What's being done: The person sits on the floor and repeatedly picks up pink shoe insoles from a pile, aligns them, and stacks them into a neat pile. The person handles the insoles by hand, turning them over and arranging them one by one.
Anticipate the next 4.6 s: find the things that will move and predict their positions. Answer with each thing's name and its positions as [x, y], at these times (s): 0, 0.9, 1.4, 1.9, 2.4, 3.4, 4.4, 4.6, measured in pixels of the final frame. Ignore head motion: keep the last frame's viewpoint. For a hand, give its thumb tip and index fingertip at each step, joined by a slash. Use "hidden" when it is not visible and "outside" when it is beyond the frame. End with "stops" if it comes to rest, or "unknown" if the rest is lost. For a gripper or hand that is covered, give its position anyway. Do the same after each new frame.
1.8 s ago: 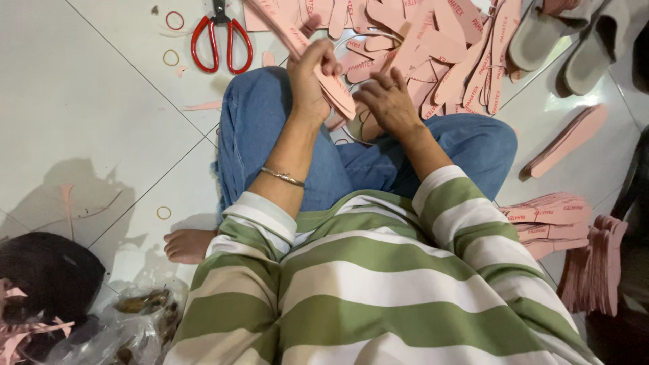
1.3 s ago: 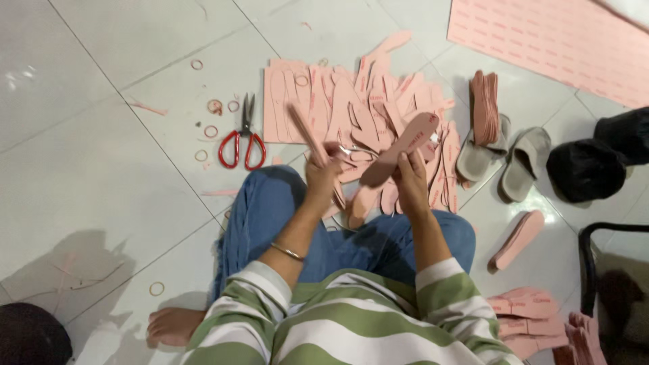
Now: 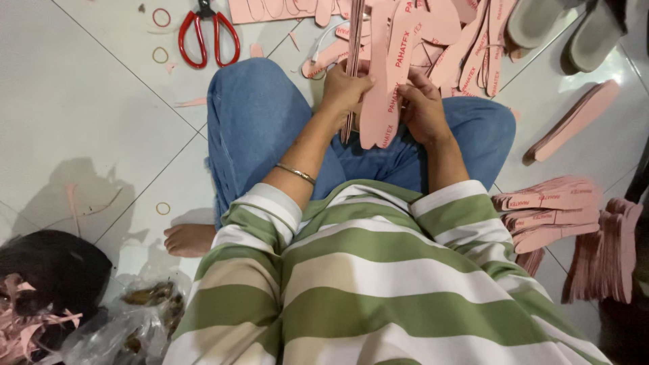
stack of pink insoles: [353, 61] [367, 51] [350, 54] [343, 62] [366, 81] [338, 52] [308, 47] [321, 50]
pink insole: [398, 71] [444, 48] [413, 67] [413, 55] [408, 79] [459, 60] [427, 39] [435, 35]
pink insole: [376, 76] [372, 72] [370, 60] [370, 61] [384, 76] [415, 42] [373, 23] [390, 15]
left hand: [374, 77]/[372, 71] [373, 74]/[366, 72] [364, 71]/[361, 62] [364, 63]/[369, 60] [377, 83]/[391, 84] [366, 48]/[362, 37] [328, 30]/[323, 33] [330, 26]/[331, 39]
right hand: [402, 86]/[398, 67] [427, 68]/[429, 51] [418, 69]/[406, 45] [430, 59]/[391, 59] [405, 77]/[400, 65] [449, 48]/[444, 51] [418, 54]/[418, 37] [422, 50]/[427, 31]

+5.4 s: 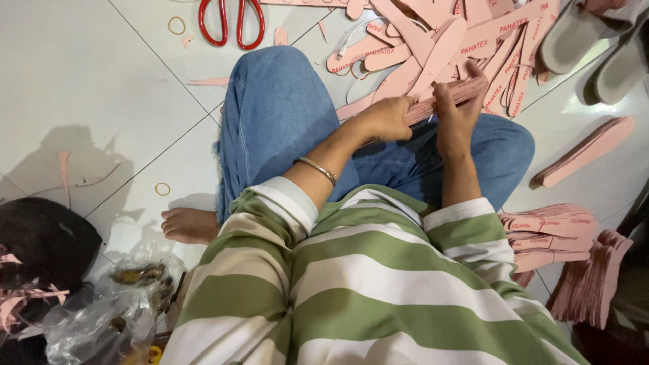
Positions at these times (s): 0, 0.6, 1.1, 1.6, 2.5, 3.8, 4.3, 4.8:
stack of pink insoles: [441, 99] [415, 123] [560, 93] [561, 82] [558, 78] [564, 74] [567, 73] [555, 65]
left hand: [405, 132]/[409, 108] [412, 136]/[402, 127] outside outside unknown
right hand: [438, 83]/[477, 61] [414, 128]/[422, 121] [539, 93]/[522, 108] [538, 89]/[519, 92] [539, 86]/[521, 90] [540, 85]/[522, 89] [541, 82]/[523, 86] [518, 91]/[505, 82]

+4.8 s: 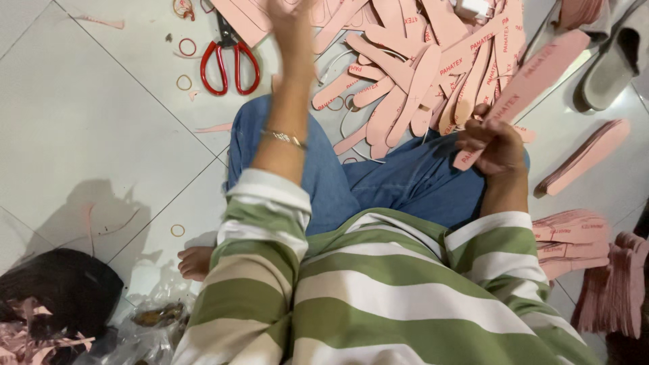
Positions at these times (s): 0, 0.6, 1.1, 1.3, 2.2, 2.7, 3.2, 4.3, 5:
stack of pink insoles: [519, 96] [357, 81] [319, 65] [335, 60] [340, 71] [334, 69] [338, 71] [346, 64] [410, 81]
pink insole: [416, 93] [416, 93] [421, 77] [430, 90] [393, 68] [393, 68] hidden hidden hidden
pink insole: hidden hidden hidden hidden [500, 81] [497, 71] [469, 67] [431, 59] [418, 117]
left hand: outside [364, 56]/[372, 74] [338, 41]/[328, 46] [359, 50]/[350, 53] [365, 56]/[356, 56] [356, 58]/[350, 60] [359, 60]/[356, 58] [367, 56]/[368, 50] [411, 111]/[407, 107]
right hand: [491, 121]/[478, 113] [382, 137]/[375, 121] [400, 103]/[420, 68] [415, 94]/[440, 65] [384, 113]/[415, 68] [475, 94]/[508, 79] [452, 90]/[462, 72] [443, 83]/[442, 75] [441, 82]/[447, 71]

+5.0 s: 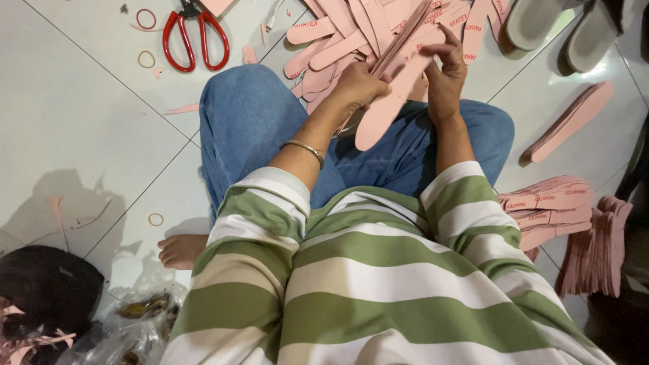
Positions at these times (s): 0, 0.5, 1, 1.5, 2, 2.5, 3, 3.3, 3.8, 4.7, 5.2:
stack of pink insoles: [390, 53] [347, 34] [336, 34] [325, 39] [326, 34] [367, 30] [361, 27] [354, 26] [346, 29] [380, 58] [378, 76]
pink insole: [398, 89] [376, 48] [376, 48] [376, 48] [376, 48] hidden hidden hidden hidden hidden hidden
pink insole: [474, 28] [474, 28] [474, 28] [486, 2] [480, 2] [402, 24] [407, 43] [412, 41] [444, 43] [429, 52] [417, 52]
left hand: [392, 84]/[388, 80] [366, 45]/[358, 40] [354, 49]/[349, 39] [349, 59]/[344, 51] [350, 57]/[345, 48] [392, 54]/[387, 53] [386, 44]/[386, 42] [383, 40]/[382, 36] [374, 34]/[370, 31] [363, 19]/[414, 50] [384, 43]/[404, 69]
right hand: [422, 51]/[427, 39] [391, 62]/[405, 36] [415, 38]/[432, 19] [455, 29]/outside [466, 30]/[480, 24] [393, 82]/[413, 53] [403, 83]/[413, 69] [412, 81]/[416, 75] [439, 78]/[439, 68] [428, 92]/[425, 74] [448, 85]/[444, 73]

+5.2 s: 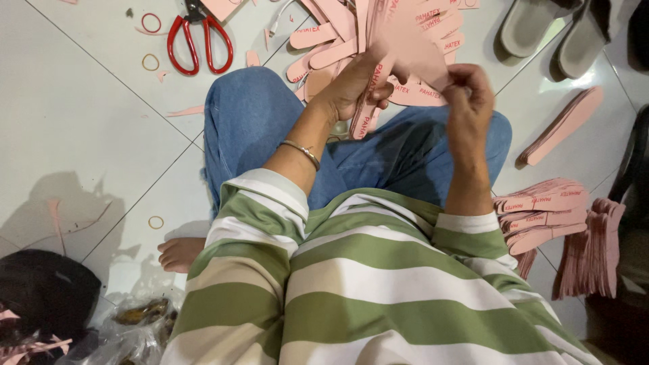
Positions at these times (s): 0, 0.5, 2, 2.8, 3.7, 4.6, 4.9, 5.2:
stack of pink insoles: [377, 76] [398, 72] [537, 99] [385, 104] [418, 105] [401, 96] stops
pink insole: [416, 53] [410, 83] hidden hidden hidden hidden hidden hidden
left hand: [384, 43]/[402, 70] [416, 99]/[418, 103] [362, 44]/[366, 36] [416, 106]/[409, 100] [419, 128]/[426, 124] [405, 112]/[421, 112] [406, 112]/[417, 108] [407, 108]/[416, 105]
right hand: [446, 85]/[442, 74] [436, 74]/[423, 69] [515, 150]/[529, 132] [387, 159]/[400, 145] [430, 123]/[435, 110] [479, 109]/[474, 104] [460, 109]/[457, 102] [448, 115]/[444, 103]

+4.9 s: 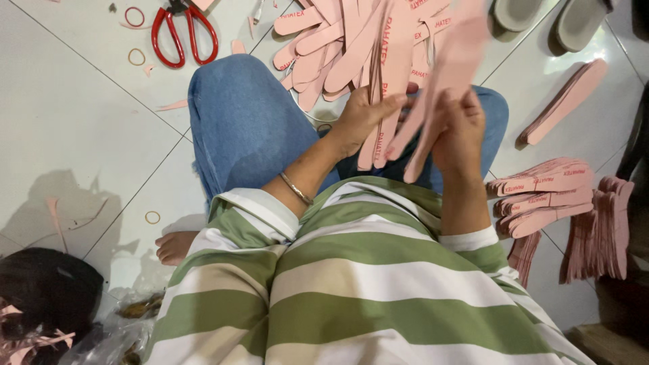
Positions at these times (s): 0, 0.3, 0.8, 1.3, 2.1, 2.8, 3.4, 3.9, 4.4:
stack of pink insoles: [388, 79] [389, 82] [385, 76] [383, 74] [441, 89] [448, 84] [504, 105] [380, 128] [396, 142]
left hand: [398, 97]/[410, 93] [399, 93]/[409, 90] [389, 84]/[406, 81] [384, 77]/[406, 76] [389, 76]/[403, 76] [384, 78]/[392, 77] [373, 95]/[343, 50] [397, 104]/[412, 92] [411, 151]/[421, 139]
right hand: [454, 91]/[451, 85] [442, 98]/[437, 86] [459, 90]/[455, 79] [456, 89]/[450, 76] [443, 96]/[440, 78] [444, 93]/[442, 76] [494, 129]/[505, 112] [378, 144]/[405, 98] [422, 91]/[428, 55]

